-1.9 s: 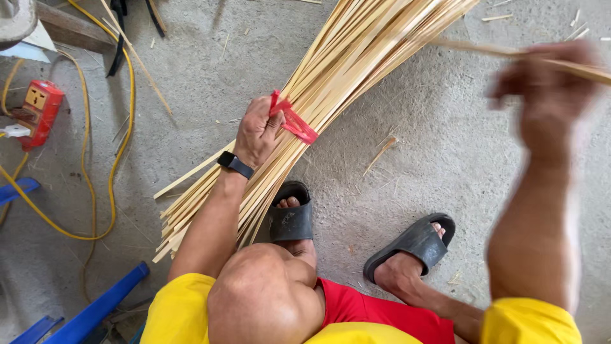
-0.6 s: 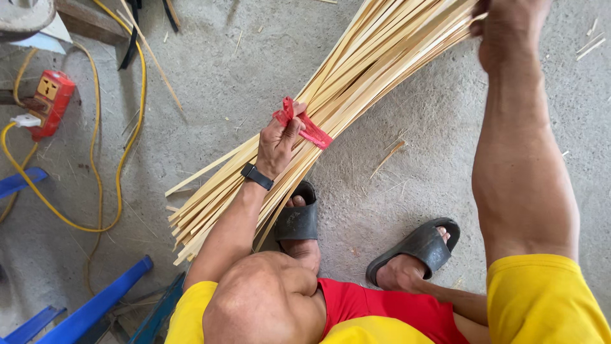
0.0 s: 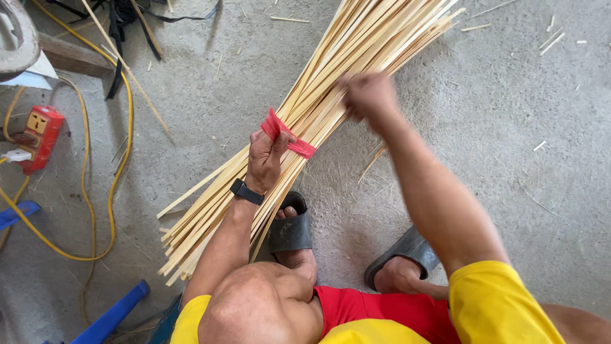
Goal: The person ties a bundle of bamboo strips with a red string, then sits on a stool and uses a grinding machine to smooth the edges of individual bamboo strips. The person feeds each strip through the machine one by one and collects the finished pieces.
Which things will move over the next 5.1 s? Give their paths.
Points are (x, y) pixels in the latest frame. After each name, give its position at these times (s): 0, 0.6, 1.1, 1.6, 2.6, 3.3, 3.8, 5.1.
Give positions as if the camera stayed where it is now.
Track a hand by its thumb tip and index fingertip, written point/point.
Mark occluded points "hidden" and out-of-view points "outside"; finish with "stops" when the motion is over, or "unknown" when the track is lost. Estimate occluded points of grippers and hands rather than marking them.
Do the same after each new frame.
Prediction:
red plastic string: (288, 137) (293, 133) (292, 150) (293, 148) (289, 140) (290, 139) (280, 122) (291, 142)
left hand: (286, 135)/(293, 141) (290, 135)/(302, 133) (291, 140)/(295, 136) (293, 137)/(291, 134) (269, 127)/(264, 125) (292, 143)/(295, 136) (299, 141)/(298, 138) (291, 129)/(288, 121)
right hand: (344, 78)/(341, 91) (295, 121)/(294, 124) (312, 137)/(303, 129) (300, 133)/(292, 130) (328, 160)/(332, 159) (305, 145)/(301, 143) (281, 139)/(288, 130) (298, 130)/(290, 125)

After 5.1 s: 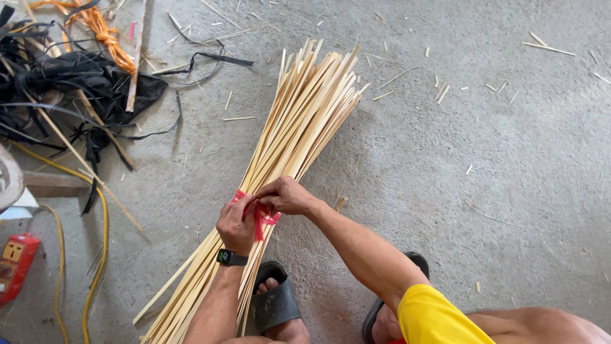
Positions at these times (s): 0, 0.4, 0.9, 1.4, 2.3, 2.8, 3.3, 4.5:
bamboo strip bundle with red tie: (258, 199) (258, 199) (258, 199) (258, 199) (267, 149) (279, 84) outside (291, 50)
red plastic string: (258, 212) (257, 210) (261, 209) (261, 210) (262, 167) (264, 118) (284, 68) (303, 98)
left hand: (255, 201)/(250, 195) (253, 207)/(246, 203) (242, 222)/(237, 219) (245, 229)/(242, 225) unknown
right hand: (262, 201)/(255, 199) (261, 200)/(266, 202) (275, 194)/(275, 197) (270, 203)/(271, 194) unknown

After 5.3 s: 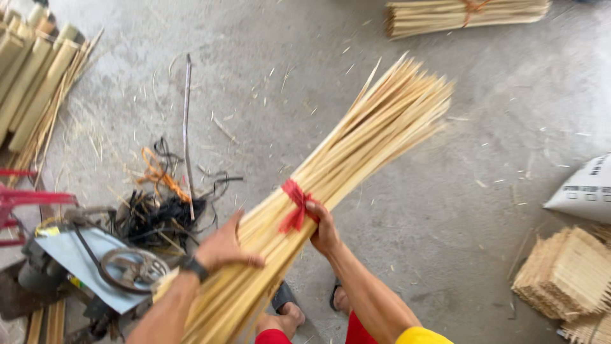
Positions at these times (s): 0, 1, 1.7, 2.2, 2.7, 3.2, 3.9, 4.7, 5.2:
bamboo strip bundle with red tie: (304, 199) outside outside hidden hidden hidden hidden hidden hidden
red plastic string: (299, 203) outside outside hidden hidden hidden hidden hidden hidden
left hand: (265, 263)/(243, 207) outside outside outside outside outside outside outside outside
right hand: (309, 204)/(298, 198) outside outside outside (253, 83)/(258, 81) (139, 256)/(142, 244) outside outside outside

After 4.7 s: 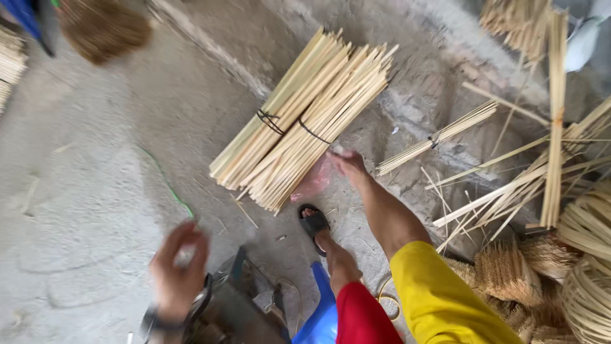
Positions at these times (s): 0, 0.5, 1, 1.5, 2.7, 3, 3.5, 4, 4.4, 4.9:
thick bundle of pale bamboo strips: (320, 129) (319, 131) (336, 140) (257, 179) (240, 240) (244, 237) (258, 211) (230, 227) (262, 283) (274, 288)
black tie strap: (314, 133) (310, 136) (325, 138) hidden hidden hidden hidden (284, 248) (279, 259) (275, 265)
left hand: (205, 241)/(194, 224) (300, 153)/(285, 133) (322, 175)/(295, 124) (297, 250)/(282, 218) (263, 342)/(201, 271) (283, 321)/(206, 290) (306, 272)/(227, 293) (236, 318)/(226, 285) (235, 291)/(252, 278) (274, 301)/(281, 295)
right hand: (325, 151)/(333, 154) (332, 111)/(333, 112) (339, 158)/(346, 143) (296, 250)/(295, 204) outside/(256, 316) outside (269, 267)/(228, 234) (281, 226)/(278, 233) (278, 249)/(259, 259) (288, 260)/(273, 263)

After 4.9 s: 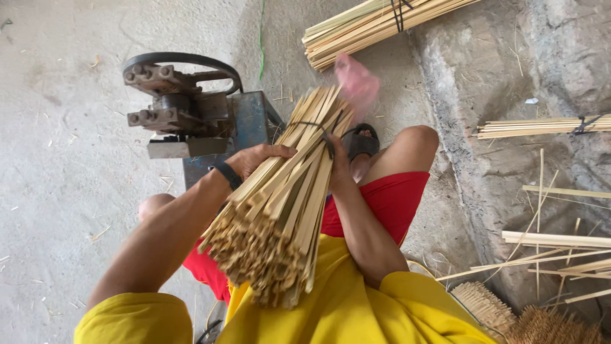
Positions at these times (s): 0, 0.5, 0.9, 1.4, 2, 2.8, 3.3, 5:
thick bundle of pale bamboo strips: (291, 182) (357, 80) (333, 154) (295, 171) (306, 173) (300, 172) (309, 173) (230, 179)
black tie strap: (315, 129) (427, 52) (357, 171) (312, 179) (325, 180) (328, 157) (313, 139) outside
left hand: (292, 151)/(301, 160) (314, 139)/(289, 39) (253, 207)/(254, 151) (262, 219)/(245, 158) (248, 218)/(248, 174) (304, 208)/(286, 148) (288, 174)/(283, 157) (317, 132)/(223, 62)
right hand: (332, 130)/(314, 128) (424, 72)/(413, 56) (352, 195)/(343, 176) (311, 213)/(286, 142) (318, 161)/(326, 140) (326, 144)/(345, 155) (388, 26)/(406, 1) outside

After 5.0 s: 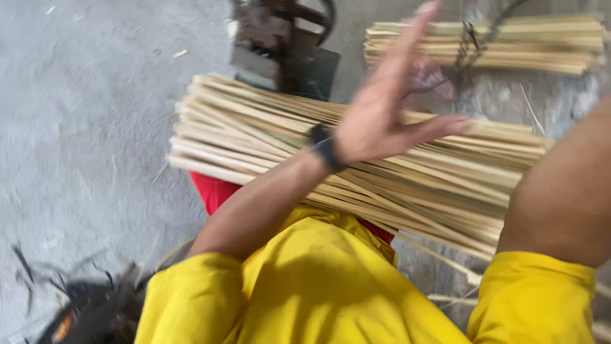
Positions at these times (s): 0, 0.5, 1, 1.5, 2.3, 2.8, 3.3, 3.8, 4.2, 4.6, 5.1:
thick bundle of pale bamboo strips: (358, 167) (358, 167) (358, 167) (358, 167) (358, 167) (351, 182) (356, 174) stops
black tie strap: (492, 29) (266, 1) (145, 67) (133, 194) (165, 216) stops
left hand: (449, 124)/(417, 22) (149, 97)/(121, 45) outside unknown
right hand: outside/(586, 7) outside/(246, 23) outside/(143, 8) (141, 164)/(160, 155) (364, 42)/(372, 36) (360, 136)/(367, 138) (330, 118)/(333, 139) (323, 127)/(327, 147) stops

